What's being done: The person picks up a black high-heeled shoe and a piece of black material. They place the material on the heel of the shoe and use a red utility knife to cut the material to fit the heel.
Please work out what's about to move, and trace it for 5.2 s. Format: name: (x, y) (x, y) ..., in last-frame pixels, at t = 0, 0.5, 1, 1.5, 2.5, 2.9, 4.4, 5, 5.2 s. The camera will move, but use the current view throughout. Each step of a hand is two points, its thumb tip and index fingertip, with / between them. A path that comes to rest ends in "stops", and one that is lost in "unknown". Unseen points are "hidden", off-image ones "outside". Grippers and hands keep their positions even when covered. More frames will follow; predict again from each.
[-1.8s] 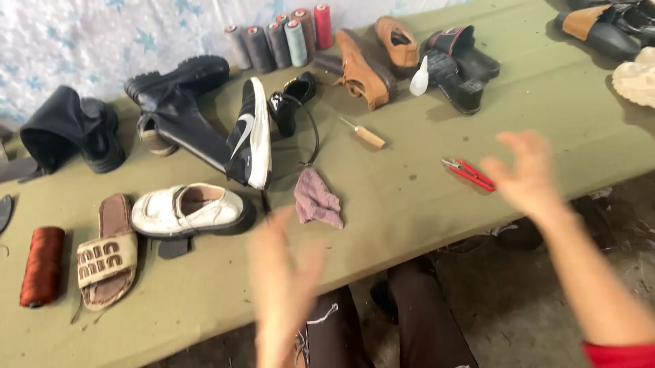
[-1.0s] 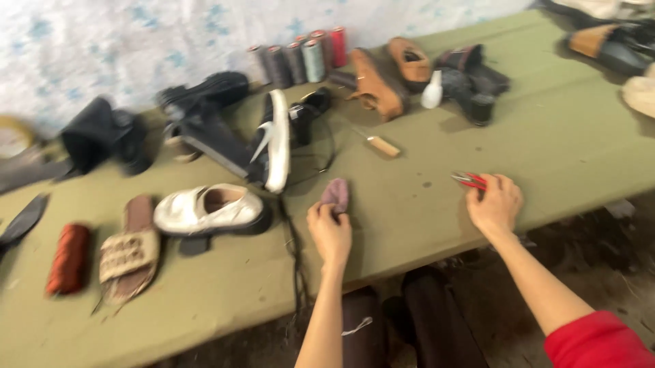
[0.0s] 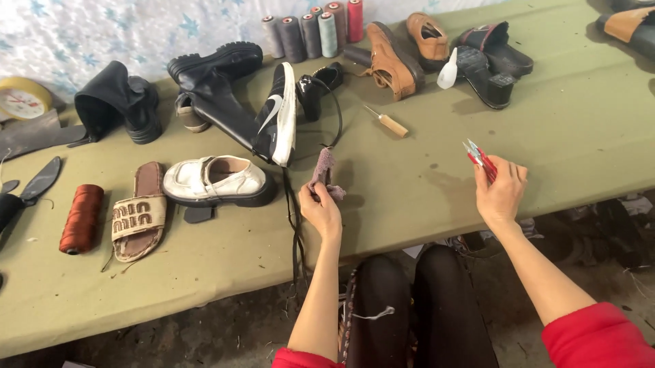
pink cloth: (325, 174) (324, 173) (344, 175) (345, 177) (338, 170) (346, 170) (331, 181) stops
red thread snips: (481, 160) (484, 159) (475, 167) (477, 164) (479, 168) (474, 172) (444, 153) (463, 148) (473, 144)
left hand: (316, 185)/(319, 185) (317, 185)/(319, 188) (338, 179)/(326, 174) (324, 187)/(321, 181) (329, 188)/(328, 179) (351, 197)/(331, 172) unknown
right hand: (477, 167)/(489, 161) (482, 166)/(494, 158) (480, 169)/(492, 161) (483, 169)/(491, 162) (488, 172)/(494, 168) (472, 177)/(481, 170) (441, 165)/(454, 155) (463, 157)/(469, 148) (473, 151)/(477, 144)

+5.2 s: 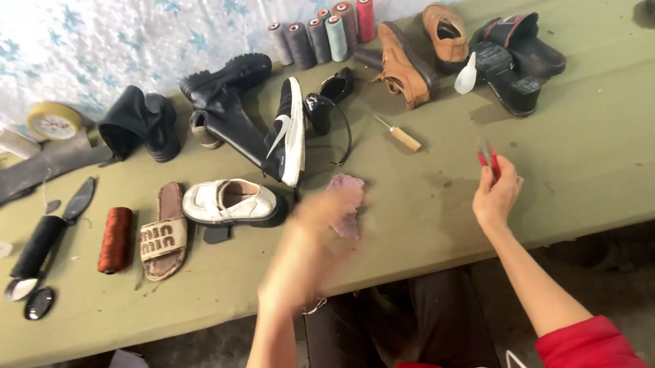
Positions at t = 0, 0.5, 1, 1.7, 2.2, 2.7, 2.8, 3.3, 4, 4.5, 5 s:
red thread snips: (489, 160) (482, 156) (523, 128) (568, 145) stops
black and white Nike sneaker: (287, 132) (286, 125) (277, 126) (284, 124) (281, 126) (277, 122) (268, 109) (158, 105) (185, 150) (208, 145) (208, 145)
black block-heeled sandal with worn sole: (506, 78) (506, 78) (506, 78) (501, 74) (514, 84) (476, 129) (475, 129) (469, 131) stops
left hand: (361, 239)/(358, 194) (287, 170)/(268, 160) (264, 166)/(254, 151) (295, 166)/(258, 156) (294, 161)/(260, 161) (290, 156)/(256, 157) (279, 149)/(247, 149) (177, 143)/(146, 153) (202, 149)/(179, 187) (217, 215)/(197, 209) (228, 229)/(212, 232)
right hand: (490, 168)/(494, 160) (482, 167)/(487, 160) (528, 140)/(533, 127) (497, 103)/(545, 82) (524, 106)/(534, 108) (489, 154)/(504, 147) (487, 155)/(505, 149) (476, 160)/(501, 150) stops

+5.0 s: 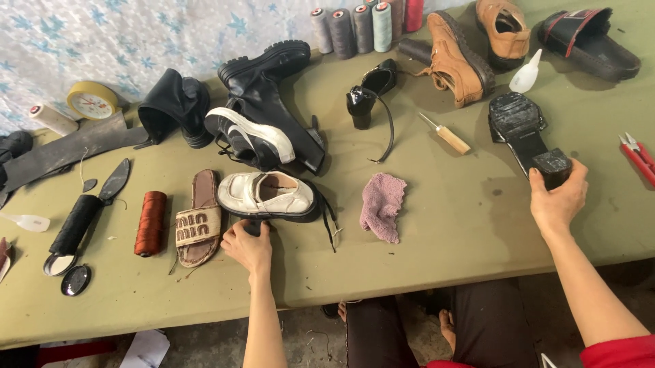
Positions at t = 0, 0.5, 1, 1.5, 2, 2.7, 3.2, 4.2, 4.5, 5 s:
black and white Nike sneaker: (251, 137) (251, 137) (251, 137) (251, 137) (251, 137) (251, 137) (251, 137) (238, 151) (245, 158) (245, 158)
white loafer: (268, 195) (268, 195) (268, 195) (268, 195) (268, 195) (269, 198) (252, 215) stops
larger black rubber piece: hidden (247, 221) (245, 229) (310, 192) (442, 193) (442, 193) (442, 193) (442, 193) (440, 193) (413, 190)
smaller black rubber piece: (252, 227) (243, 223) (236, 238) (296, 216) (433, 221) stops
left hand: (262, 224)/(247, 225) (254, 223)/(235, 219) (234, 228)/(228, 229) (305, 213)/(299, 199) (388, 212)/(375, 189) (323, 216)/(282, 190) (283, 254)/(254, 221) (267, 185)/(263, 167) (441, 215)/(416, 194) (402, 196)/(396, 193)

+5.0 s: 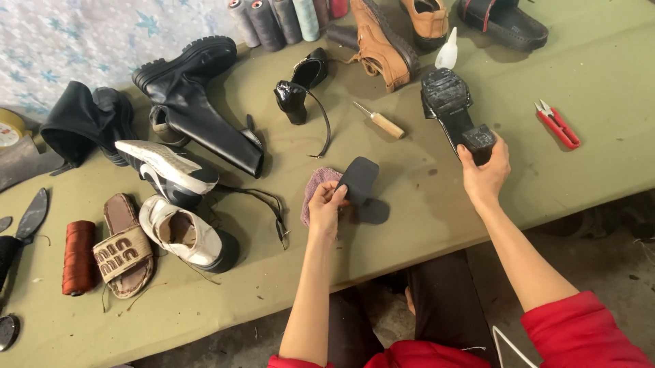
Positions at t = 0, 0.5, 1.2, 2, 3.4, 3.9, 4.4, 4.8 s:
black block-heeled sandal with worn sole: (455, 114) (451, 110) (437, 126) (397, 164) (374, 162) stops
larger black rubber piece: (357, 179) (354, 181) (353, 183) (354, 139) (352, 192) (260, 230) (236, 242) (237, 245)
left hand: (345, 187)/(339, 185) (338, 194)/(336, 187) (336, 195)/(334, 188) (324, 153)/(329, 150) (328, 200)/(320, 197) (261, 227)/(239, 219) (233, 239)/(213, 232) (236, 242)/(215, 236)
right hand: (458, 147)/(485, 134) (456, 149)/(483, 130) (453, 175)/(479, 152) (421, 205)/(437, 177) (413, 183)/(400, 172) (387, 213)/(382, 199) (371, 220)/(372, 202) (371, 213)/(366, 214)

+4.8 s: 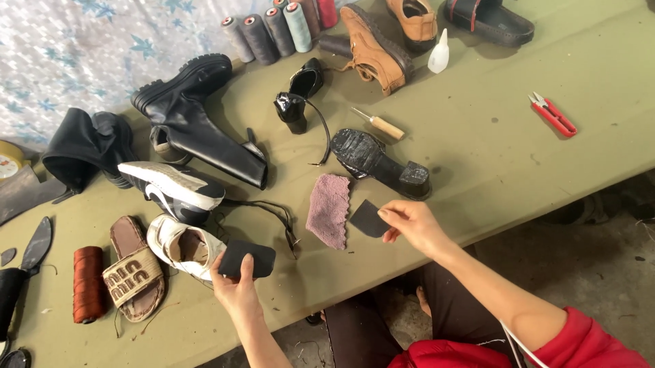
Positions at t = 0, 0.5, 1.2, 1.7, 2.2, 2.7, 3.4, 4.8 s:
red thread snips: (553, 114) (553, 114) (553, 114) (545, 106) (539, 121) (471, 131) (481, 143) (481, 143)
larger black rubber piece: (248, 260) (254, 255) (350, 246) (333, 236) (361, 235) (355, 240) (335, 253) (316, 254)
smaller black rubber piece: (369, 219) (369, 214) (334, 226) (375, 225) stops
left hand: (247, 256)/(225, 252) (253, 255)/(232, 249) (347, 236)/(332, 210) (330, 242)/(310, 219) (362, 242)/(341, 219) (351, 242)/(346, 230) (332, 256)/(329, 249) (315, 254)/(318, 256)
right hand: (379, 216)/(374, 217) (381, 217)/(375, 212) (355, 231)/(355, 237) (527, 129)/(546, 107) (532, 131)/(540, 130) (462, 153)/(473, 124) (387, 214)/(402, 191) (387, 207)/(401, 181)

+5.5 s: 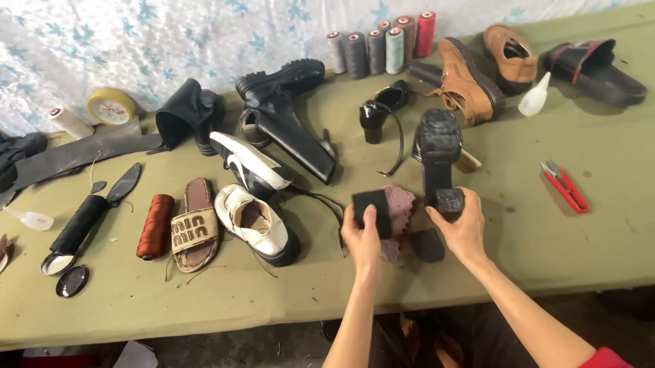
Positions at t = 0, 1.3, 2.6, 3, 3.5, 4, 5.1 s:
black block-heeled sandal with worn sole: (440, 162) (433, 172) (426, 166) (418, 169) stops
larger black rubber piece: (372, 214) (399, 210) (426, 196) (416, 201) stops
left hand: (374, 208)/(372, 203) (401, 211)/(398, 194) (430, 200)/(422, 183) (415, 202)/(412, 186) (412, 204)/(411, 189) stops
right hand: (429, 209)/(455, 192) (427, 213)/(450, 193) (429, 221)/(448, 195) (425, 220)/(445, 195) (425, 221)/(444, 196) (430, 223)/(449, 196) (430, 217)/(450, 193)

